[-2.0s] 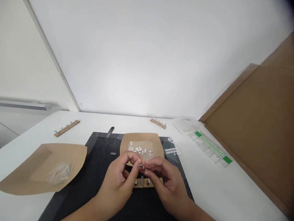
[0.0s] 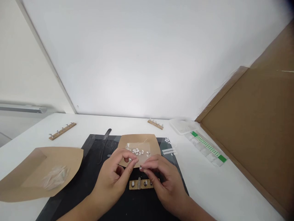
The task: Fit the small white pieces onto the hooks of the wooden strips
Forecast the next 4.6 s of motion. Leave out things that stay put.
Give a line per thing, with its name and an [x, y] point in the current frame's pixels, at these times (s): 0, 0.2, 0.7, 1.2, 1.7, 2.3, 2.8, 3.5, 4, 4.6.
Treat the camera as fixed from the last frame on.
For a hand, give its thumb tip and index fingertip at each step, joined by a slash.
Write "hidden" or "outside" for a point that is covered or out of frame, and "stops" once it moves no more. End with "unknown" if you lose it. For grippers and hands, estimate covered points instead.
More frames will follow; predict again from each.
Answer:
small metal hook peg: [141, 168] [142, 168] [144, 168] [153, 157] [152, 157] [151, 158] [156, 157] [147, 162] [150, 159] [164, 174]
left hand: [135, 160]/[136, 162] [136, 158]/[136, 161] [134, 155]/[133, 158] [130, 151]/[129, 152] [122, 149]/[120, 146] [129, 153]/[130, 150] [129, 151]/[131, 147] [130, 150]/[127, 149] [128, 150]/[132, 143] [138, 178]/[144, 171]
right hand: [147, 170]/[142, 169] [147, 169]/[141, 167] [150, 167]/[142, 168] [156, 157]/[152, 152] [154, 160]/[151, 153] [155, 161]/[150, 153] [159, 158]/[153, 152] [150, 165]/[146, 162] [151, 160]/[150, 158] [162, 173]/[160, 172]

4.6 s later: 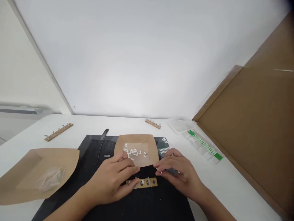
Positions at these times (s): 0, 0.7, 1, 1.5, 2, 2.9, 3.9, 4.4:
small metal hook peg: [160, 173] [155, 182] [154, 180] [154, 176] stops
left hand: [135, 177]/[140, 170] [138, 189]/[139, 179] [136, 185]/[137, 179] [136, 188]/[135, 180] [136, 187]/[135, 179] [131, 189]/[132, 176] [136, 187]/[138, 179] [134, 189]/[136, 184]
right hand: [159, 171]/[156, 171] [154, 185]/[156, 183] [153, 184]/[156, 181] [154, 178]/[153, 177] [154, 178]/[152, 176] [155, 183]/[153, 175] [154, 185]/[153, 180] [155, 186]/[152, 179]

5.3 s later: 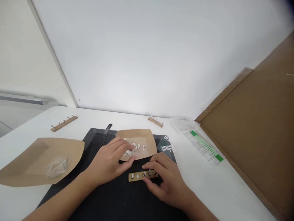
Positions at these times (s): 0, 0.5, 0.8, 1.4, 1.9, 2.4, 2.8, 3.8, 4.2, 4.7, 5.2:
wooden strip with round metal mounts: [143, 176] [135, 178] [133, 178] [138, 178] [139, 177] [141, 177] [142, 176] [143, 176] [146, 174] stops
clear plastic nail tip: [134, 152] [134, 157] [135, 160] [136, 167] [132, 178] [132, 176] stops
left hand: [132, 155]/[135, 149] [134, 156]/[135, 150] [134, 156]/[135, 150] [136, 170]/[137, 165] [131, 184]/[133, 179] [132, 181]/[133, 176] [131, 181]/[133, 176] [137, 190]/[129, 172] [134, 158]/[134, 158] [130, 149]/[136, 145] [132, 150]/[133, 149]
right hand: [147, 176]/[145, 168] [131, 178]/[132, 174] [132, 178]/[133, 179] [137, 176]/[139, 176] [143, 172]/[138, 174] [143, 177]/[139, 176] [143, 177]/[140, 176] [143, 177]/[140, 174] [157, 162]/[154, 162] [170, 146]/[166, 143] [167, 150]/[164, 153]

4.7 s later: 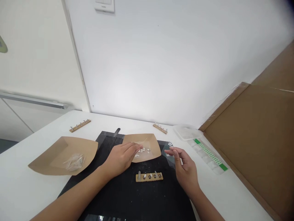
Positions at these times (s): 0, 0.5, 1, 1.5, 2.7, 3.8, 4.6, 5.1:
left hand: [138, 150]/[143, 146] [139, 151]/[140, 150] [127, 150]/[145, 137] [134, 152]/[139, 135] [124, 141]/[132, 133] [132, 153]/[140, 142] [149, 173]/[153, 174] [148, 172]/[152, 174]
right hand: [174, 150]/[170, 148] [171, 154]/[168, 157] [173, 151]/[167, 149] [170, 155]/[166, 155] [171, 159]/[165, 149] [162, 181]/[158, 167] [160, 182]/[160, 172] [162, 183]/[160, 172]

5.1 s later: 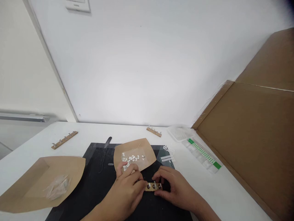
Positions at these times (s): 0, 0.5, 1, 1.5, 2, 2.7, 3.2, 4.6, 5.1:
wooden strip with round metal mounts: [150, 187] [149, 186] [149, 186] [148, 186] [149, 185] [141, 186] stops
small metal hook peg: hidden hidden hidden hidden [140, 186] [140, 181] [141, 178] [145, 177] [143, 179]
left hand: [142, 185]/[147, 187] [143, 182]/[144, 186] [142, 183]/[143, 189] [141, 185]/[142, 189] [140, 179]/[144, 181] [137, 180]/[141, 181] [136, 181]/[142, 179] [142, 179]/[145, 178] [141, 179]/[144, 180]
right hand: [159, 194]/[155, 183] [159, 193]/[155, 183] [158, 193]/[155, 183] [156, 192]/[153, 181] [157, 192]/[154, 180] [142, 180]/[143, 190] [144, 182]/[143, 187] [147, 180]/[151, 191] [146, 181]/[150, 193]

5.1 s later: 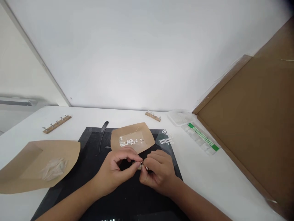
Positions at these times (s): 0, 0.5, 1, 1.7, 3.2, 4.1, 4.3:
small metal hook peg: [142, 163] [141, 163] [142, 163] [141, 164] [134, 164] [134, 167] [134, 168]
left hand: [139, 163]/[143, 164] [137, 161]/[140, 161] [139, 163]/[141, 163] [135, 166]/[142, 164] [131, 165]/[128, 169] [131, 167]/[126, 172] [133, 170]/[127, 173]
right hand: [144, 164]/[149, 175] [144, 167]/[143, 172] [144, 164]/[142, 168] [143, 163]/[139, 164] [138, 165]/[135, 169] [137, 168]/[139, 179] [137, 168]/[139, 179]

